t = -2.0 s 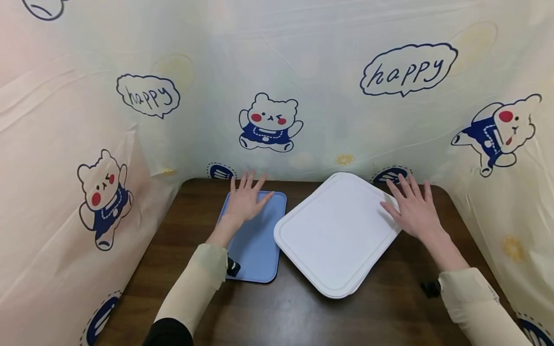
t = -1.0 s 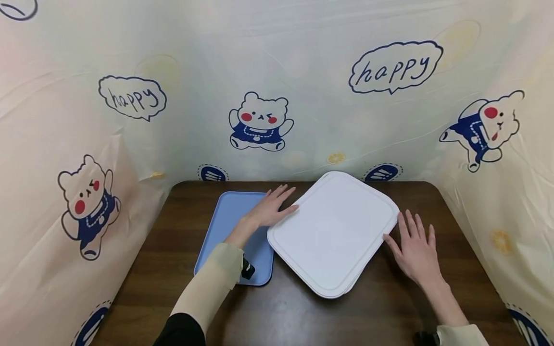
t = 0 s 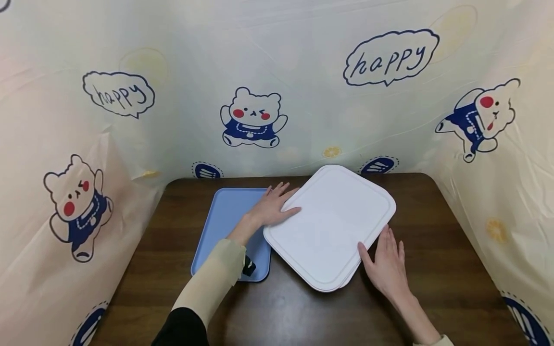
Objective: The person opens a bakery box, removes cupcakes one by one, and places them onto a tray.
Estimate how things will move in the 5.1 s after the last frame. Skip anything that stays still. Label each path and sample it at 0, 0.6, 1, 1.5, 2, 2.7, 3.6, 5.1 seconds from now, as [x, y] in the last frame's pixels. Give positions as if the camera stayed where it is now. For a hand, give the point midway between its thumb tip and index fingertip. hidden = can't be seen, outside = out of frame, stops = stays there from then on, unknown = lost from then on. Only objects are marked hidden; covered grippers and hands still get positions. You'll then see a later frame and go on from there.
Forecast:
white box lid: [330, 227] [330, 227] [329, 227] [326, 225] [324, 223] [325, 222] [326, 220] [328, 210]
white bakery box: [330, 234] [330, 234] [329, 234] [326, 231] [324, 229] [325, 228] [326, 225] [329, 216]
right hand: [366, 236] [365, 234] [364, 234] [361, 226] [362, 218] [361, 220] [362, 215] [358, 198]

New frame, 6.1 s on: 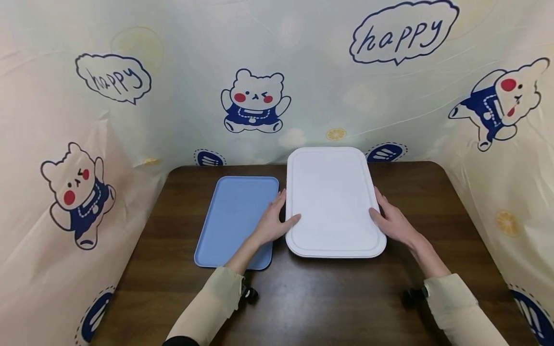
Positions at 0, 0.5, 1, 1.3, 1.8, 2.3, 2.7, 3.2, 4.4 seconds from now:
white box lid: [333, 200] [332, 199] [332, 199] [334, 199] [340, 196] [353, 196] [367, 198] [393, 203] [423, 209]
left hand: [285, 201] [282, 198] [283, 196] [284, 197] [289, 198] [300, 196] [315, 196] [340, 199] [376, 205]
right hand: [363, 197] [366, 192] [362, 194] [365, 195] [374, 191] [388, 192] [402, 194] [431, 198] [461, 208]

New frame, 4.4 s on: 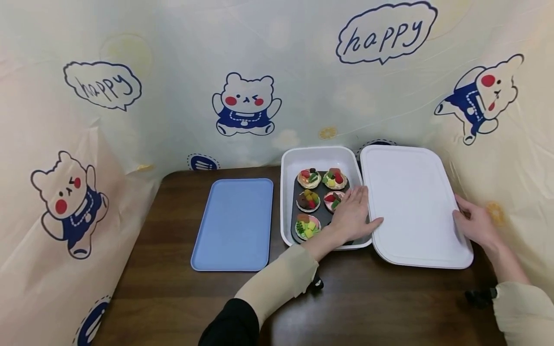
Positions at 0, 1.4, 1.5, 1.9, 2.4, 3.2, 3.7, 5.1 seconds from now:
white box lid: [413, 204] [412, 224] [412, 225] [410, 225] [406, 218] stops
left hand: [368, 202] [375, 219] [378, 223] [394, 256] [391, 264] [385, 247] [317, 209] [282, 212]
right hand: [450, 202] [446, 208] [444, 208] [438, 208] [439, 203] [429, 195] [409, 187] [354, 212]

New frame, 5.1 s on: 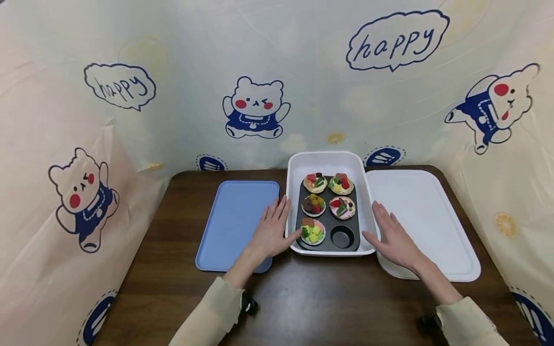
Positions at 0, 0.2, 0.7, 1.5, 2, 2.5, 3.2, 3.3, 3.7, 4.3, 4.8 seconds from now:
left hand: [288, 215] [289, 211] [301, 192] [313, 179] [315, 179] [313, 184] [311, 186] [310, 186] [311, 188] [310, 185] [311, 175]

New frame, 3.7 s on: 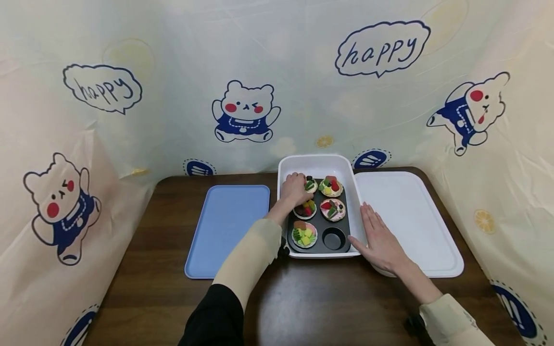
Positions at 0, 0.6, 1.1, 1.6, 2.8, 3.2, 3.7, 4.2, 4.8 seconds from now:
cream cupcake with fruit topping: [307, 185] [306, 185] [307, 176] [307, 175] [294, 176] [286, 177] [266, 186] [252, 186] [252, 188]
left hand: [301, 190] [301, 188] [302, 177] [301, 178] [290, 177] [281, 177] [262, 184] [248, 185] [247, 188]

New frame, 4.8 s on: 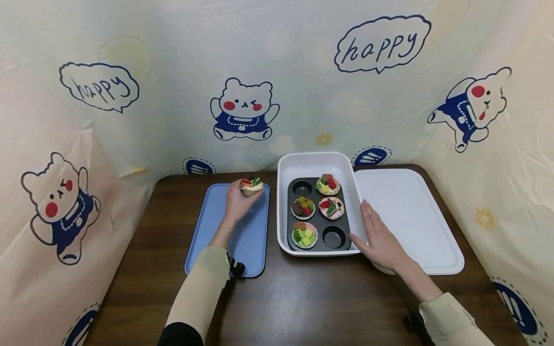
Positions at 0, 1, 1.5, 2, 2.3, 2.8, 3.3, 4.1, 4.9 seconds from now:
left hand: [247, 187] [246, 192] [243, 189] [279, 196] [304, 207] [307, 210] [305, 208] stops

